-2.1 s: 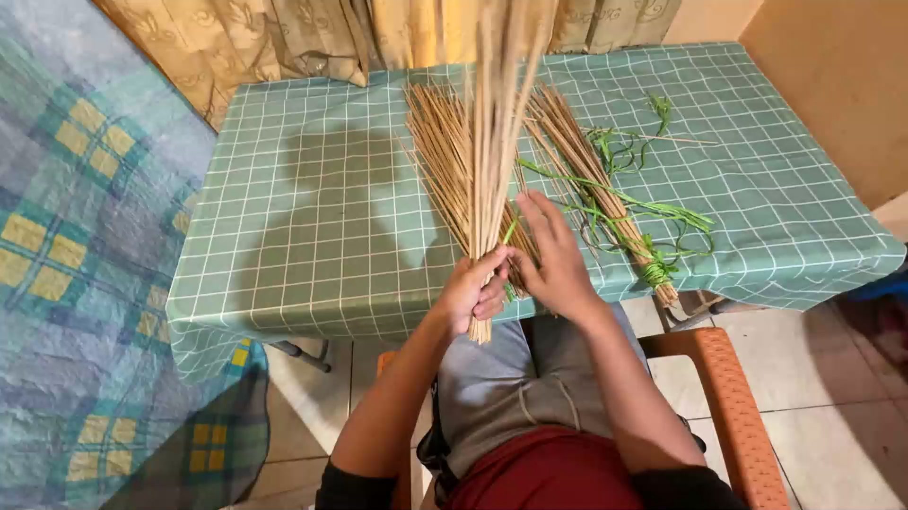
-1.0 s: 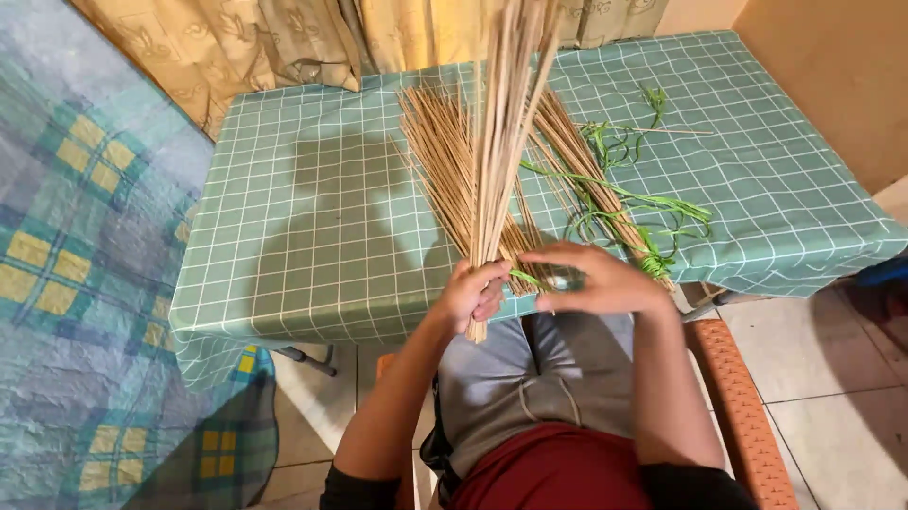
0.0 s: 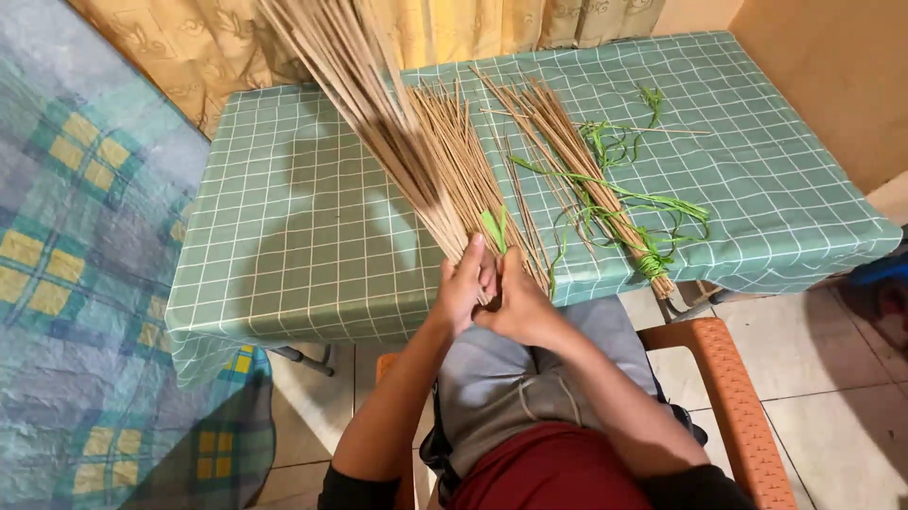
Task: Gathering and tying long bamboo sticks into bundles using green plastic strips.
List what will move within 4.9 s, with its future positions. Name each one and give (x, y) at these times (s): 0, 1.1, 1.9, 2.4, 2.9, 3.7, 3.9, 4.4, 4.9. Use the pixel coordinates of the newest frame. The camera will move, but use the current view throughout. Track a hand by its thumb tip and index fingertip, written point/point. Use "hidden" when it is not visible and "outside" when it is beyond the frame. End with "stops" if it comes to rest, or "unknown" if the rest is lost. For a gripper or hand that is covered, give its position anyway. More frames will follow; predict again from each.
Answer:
thick bundle of bamboo sticks: (402, 156) (322, 237) (385, 266) (369, 257) (357, 264) (353, 254) (336, 262) (344, 239) (320, 251)
green plastic strip: (497, 234) (501, 229) (559, 216) (501, 238) (481, 229) (488, 227) (474, 231) (514, 235) (554, 249)
left hand: (475, 231)/(489, 282) (508, 255)/(505, 256) (487, 248)/(502, 250) (480, 243)/(493, 247) (459, 235)/(472, 236) (472, 240)/(483, 241) (455, 233)/(464, 232) (482, 218)/(502, 222) (533, 250)/(544, 254)
right hand: (480, 318)/(498, 279) (507, 282)/(525, 259) (553, 247)/(542, 239) (504, 268)/(500, 298) (495, 257)/(497, 272) (494, 259)/(492, 282) (497, 287)/(490, 283) (525, 259)/(517, 248) (561, 257)/(567, 255)

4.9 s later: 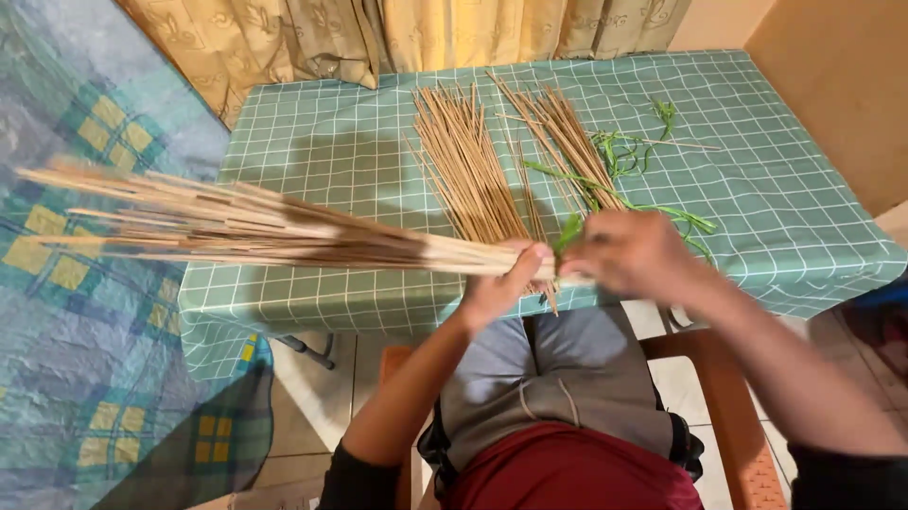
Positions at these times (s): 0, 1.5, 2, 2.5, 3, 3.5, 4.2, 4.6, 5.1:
thick bundle of bamboo sticks: (333, 241) (369, 248) (371, 247) (395, 245) (356, 223) (377, 233) (326, 261) (336, 261) (347, 256)
green plastic strip: (562, 252) (555, 290) (559, 297) (545, 288) (542, 266) (540, 270) (521, 260) stops
left hand: (541, 252)/(552, 257) (526, 276)/(536, 282) (526, 281)/(538, 288) (516, 270)/(528, 276) (516, 243)/(527, 250) (511, 247)/(523, 258) (502, 251)/(507, 251) (509, 256)/(510, 250) (508, 250)/(500, 249)
right hand: (569, 259)/(574, 258) (588, 260)/(573, 263) (577, 243)/(560, 242) (562, 255)/(544, 254) (556, 288)/(555, 293) (542, 300)/(533, 301) (537, 259)/(527, 259) (536, 254)/(551, 234) (529, 261)/(532, 257)

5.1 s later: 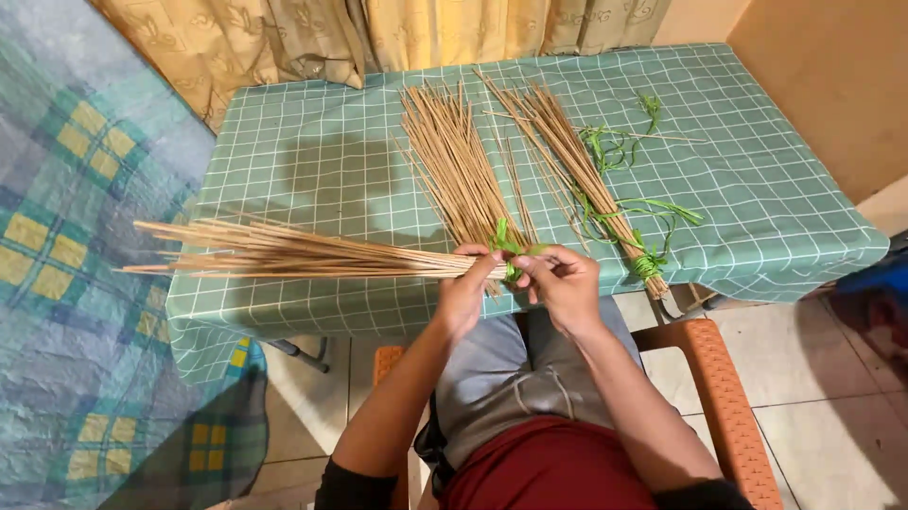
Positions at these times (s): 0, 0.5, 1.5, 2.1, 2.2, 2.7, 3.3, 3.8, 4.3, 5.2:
thick bundle of bamboo sticks: (338, 256) (328, 265) (321, 245) (295, 257) (289, 259) (306, 231) (323, 231) (337, 223) (362, 185) (542, 176)
green plastic strip: (511, 255) (507, 256) (501, 265) (508, 260) (509, 262) (512, 273) (511, 279) (514, 281) (516, 294) hidden
left hand: (500, 247)/(492, 246) (503, 259)/(495, 244) (499, 251)/(499, 254) (515, 264)/(498, 255) (521, 270)/(513, 271) (512, 266)/(503, 272) (506, 259)/(500, 269) (502, 262)/(487, 258) (529, 281)/(517, 269) (462, 264)/(462, 263)
right hand: (521, 257)/(524, 253) (518, 258)/(520, 245) (517, 271)/(505, 260) (524, 264)/(519, 250) (519, 268)/(516, 256) (513, 282)/(523, 281) (527, 278)/(535, 287) (533, 278)/(545, 290) (525, 298)/(517, 278) (565, 246)/(567, 219)

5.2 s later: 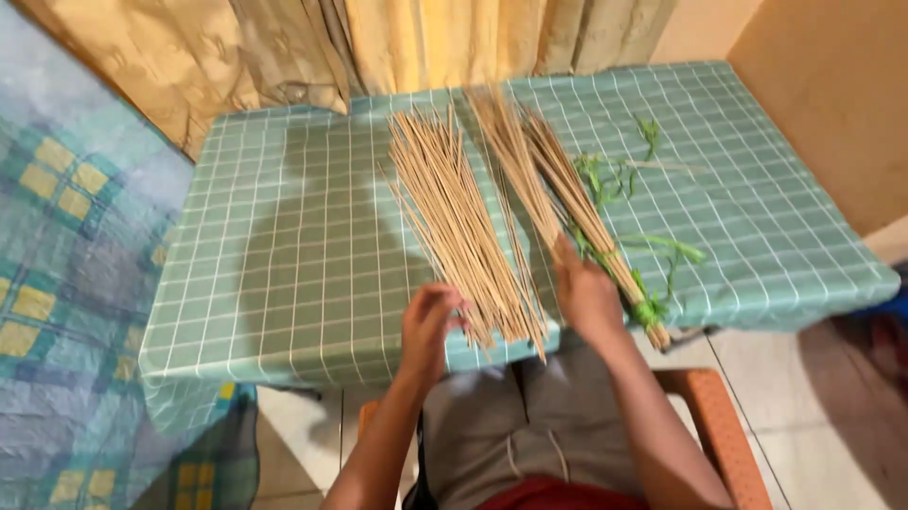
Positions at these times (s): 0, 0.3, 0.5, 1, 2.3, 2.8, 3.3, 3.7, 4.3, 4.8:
thick bundle of bamboo sticks: (533, 198) (523, 216) (536, 231) (514, 241) (524, 169) stops
small bunch of bamboo sticks: hidden hidden hidden hidden (497, 191) (397, 221) (367, 205) (410, 212) (427, 218) (413, 192)
single bamboo stick: hidden hidden hidden hidden hidden hidden hidden hidden (456, 194) (468, 173)
left hand: (455, 297)/(455, 295) (429, 338)/(430, 341) (417, 356)/(421, 356) (453, 392)/(448, 378) (456, 230)/(457, 231) (437, 215)/(458, 217) (434, 222)/(464, 250) (409, 214)/(440, 233) (424, 218)/(449, 230) (422, 218)/(449, 228)
right hand: (560, 270)/(560, 241) (562, 309)/(559, 274) (577, 328)/(574, 296) (560, 353)/(571, 319) (534, 230)/(536, 231) (495, 262)/(486, 267) (519, 222)/(489, 241) (495, 263)/(498, 250) (510, 249)/(503, 237) (542, 224)/(540, 218)

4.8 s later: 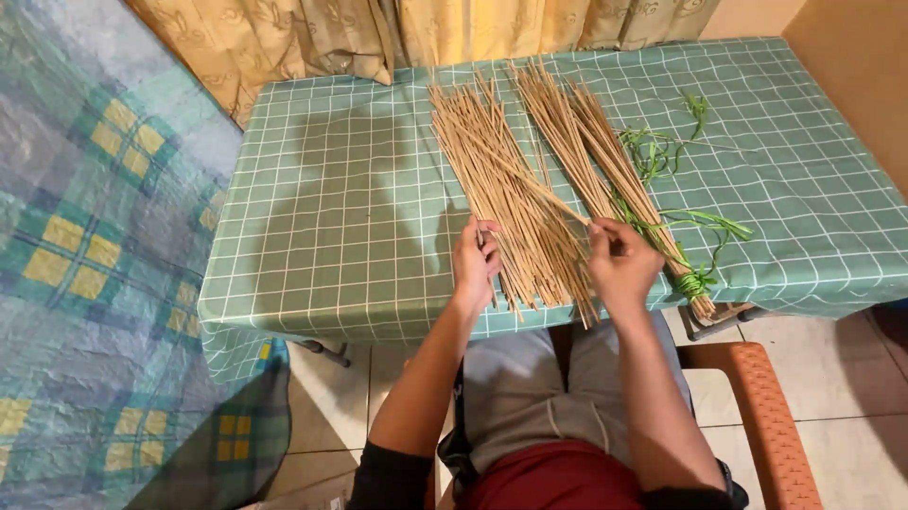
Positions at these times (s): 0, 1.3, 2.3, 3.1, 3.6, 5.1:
small bunch of bamboo sticks: (463, 191) (458, 182) (477, 169) (451, 169) (458, 176) (486, 170)
left hand: (470, 218)/(496, 230) (476, 214)/(493, 223) (483, 220)/(506, 229) (491, 219)/(512, 220) (484, 218)/(505, 222) (488, 224)/(518, 229)
right hand: (595, 232)/(594, 226) (511, 286)/(510, 279) (561, 257)/(570, 234) (553, 271)/(541, 262) (545, 272)/(539, 271) (584, 267)/(575, 251)

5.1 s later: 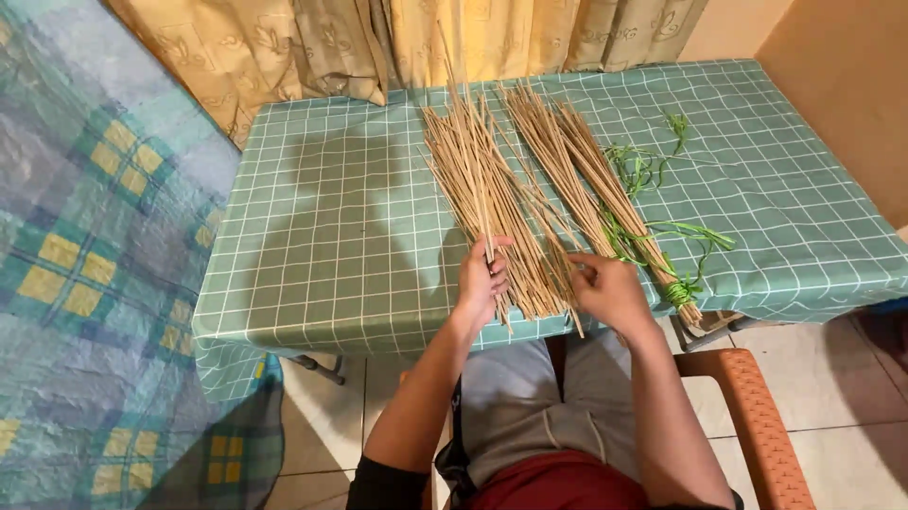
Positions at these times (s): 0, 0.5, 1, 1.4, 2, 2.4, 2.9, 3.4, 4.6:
small bunch of bamboo sticks: (478, 184) (479, 185) (476, 181) (477, 186) (501, 181) (481, 177) (465, 175) (471, 176) (463, 177)
left hand: (481, 237)/(511, 241) (483, 237)/(511, 243) (482, 237)/(509, 242) (486, 238)/(510, 243) (506, 232)/(528, 252) (491, 232)/(505, 249) (472, 230)/(499, 256) (476, 232)/(502, 257) (468, 233)/(496, 253)
right hand: (575, 277)/(566, 261) (572, 280)/(556, 254) (575, 301)/(547, 287) (569, 328)/(548, 320) (512, 299)/(519, 284) (525, 341)/(529, 321) (566, 259)/(564, 247) (577, 273)/(574, 251) (653, 270)/(645, 252)

